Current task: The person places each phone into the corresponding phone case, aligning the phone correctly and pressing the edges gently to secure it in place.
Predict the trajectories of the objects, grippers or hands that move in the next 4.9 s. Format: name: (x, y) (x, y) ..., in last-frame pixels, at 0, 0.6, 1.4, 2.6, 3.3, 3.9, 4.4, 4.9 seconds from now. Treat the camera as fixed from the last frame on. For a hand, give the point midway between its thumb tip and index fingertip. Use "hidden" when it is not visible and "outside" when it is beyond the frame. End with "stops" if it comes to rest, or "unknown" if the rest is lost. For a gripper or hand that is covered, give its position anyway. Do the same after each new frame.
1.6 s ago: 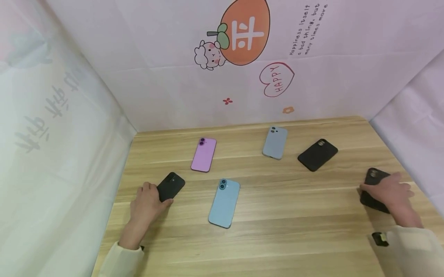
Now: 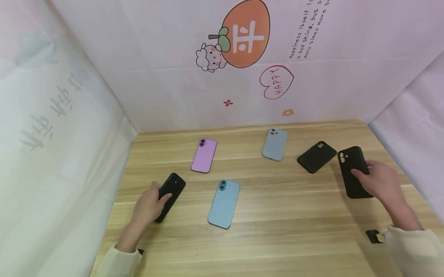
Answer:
black phone: (169, 196) (176, 191) (210, 189) (220, 205) (223, 192) (224, 189) (225, 192) (225, 193)
black phone case: (356, 172) (328, 162) (274, 160) (222, 175) (220, 180) (222, 182) (224, 187) (224, 192)
left hand: (170, 195) (180, 186) (214, 180) (216, 169) (220, 171) (222, 174) (226, 179) (228, 182)
right hand: (364, 169) (333, 158) (279, 157) (226, 173) (225, 173) (233, 165) (231, 156) (226, 163)

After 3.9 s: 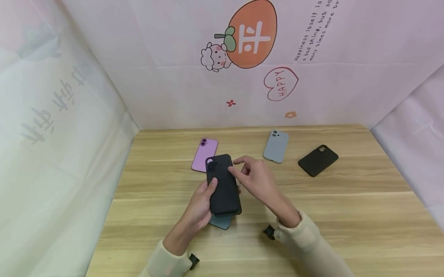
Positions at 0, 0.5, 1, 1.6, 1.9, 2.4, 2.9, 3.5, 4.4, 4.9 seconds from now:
black phone case: (223, 183) (225, 188) (226, 193) (226, 195) (225, 195) (223, 194) (224, 195) (224, 197) (224, 197) (217, 186)
left hand: (223, 175) (228, 180) (230, 182) (229, 185) (229, 185) (226, 184) (227, 185) (228, 186) (223, 187) (215, 178)
right hand: (235, 166) (233, 157) (228, 164) (228, 166) (228, 167) (230, 169) (231, 169) (232, 171) (230, 172) (229, 180)

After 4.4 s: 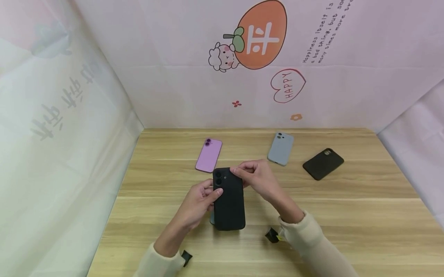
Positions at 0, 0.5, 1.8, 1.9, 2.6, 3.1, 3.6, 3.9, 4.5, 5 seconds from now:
black phone: (229, 199) (222, 187) (216, 182) (217, 182) (218, 195) (220, 191) (221, 188) stops
black phone case: (229, 199) (222, 187) (216, 182) (217, 182) (218, 195) (220, 191) (221, 188) stops
left hand: (228, 188) (220, 179) (212, 174) (212, 174) (213, 182) (214, 182) stops
right hand: (236, 173) (234, 181) (234, 189) (234, 190) (238, 196) (241, 184) (243, 178) (244, 177) stops

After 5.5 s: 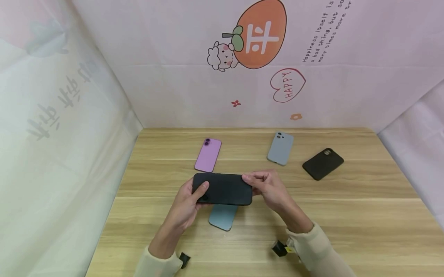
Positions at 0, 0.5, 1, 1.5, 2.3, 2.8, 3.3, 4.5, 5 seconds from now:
black phone: (223, 189) (221, 189) (219, 187) (219, 186) (218, 185) (217, 186) (218, 188) (218, 180) (215, 182)
black phone case: (223, 189) (221, 189) (219, 187) (219, 186) (218, 185) (217, 186) (218, 188) (218, 180) (215, 182)
right hand: (246, 179) (245, 181) (242, 186) (241, 193) (239, 196) (240, 198) (241, 195) (236, 188) (232, 192)

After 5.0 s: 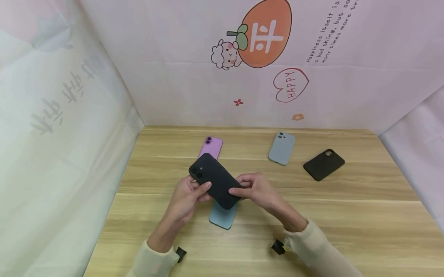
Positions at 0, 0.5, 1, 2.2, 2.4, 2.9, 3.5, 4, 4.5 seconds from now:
black phone: (216, 181) (211, 187) (194, 193) (181, 202) stops
black phone case: (216, 181) (211, 187) (194, 193) (181, 202) stops
left hand: (214, 179) (209, 180) (194, 184) (181, 195) (180, 194) (179, 192) (186, 185) (211, 187) (229, 197)
right hand: (234, 191) (222, 186) (207, 195) (196, 196) (196, 196) (196, 196) (202, 191) (235, 170) (277, 150)

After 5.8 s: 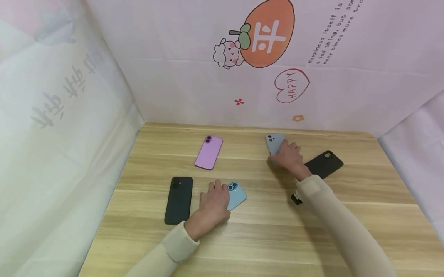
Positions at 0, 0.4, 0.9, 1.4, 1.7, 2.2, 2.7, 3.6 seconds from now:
light blue phone: (232, 199) (232, 198) (233, 197) (232, 199) (233, 196) (224, 189) (225, 188) (232, 191)
pale blue phone case: (276, 147) (273, 149) (273, 150) (271, 151) (271, 151) (272, 155) (269, 159) (256, 170)
left hand: (228, 202) (229, 202) (232, 200) (235, 197) (237, 192) (226, 175) (227, 174) (235, 176)
right hand: (282, 152) (280, 153) (279, 152) (279, 149) (278, 148) (277, 152) (272, 155) (260, 166)

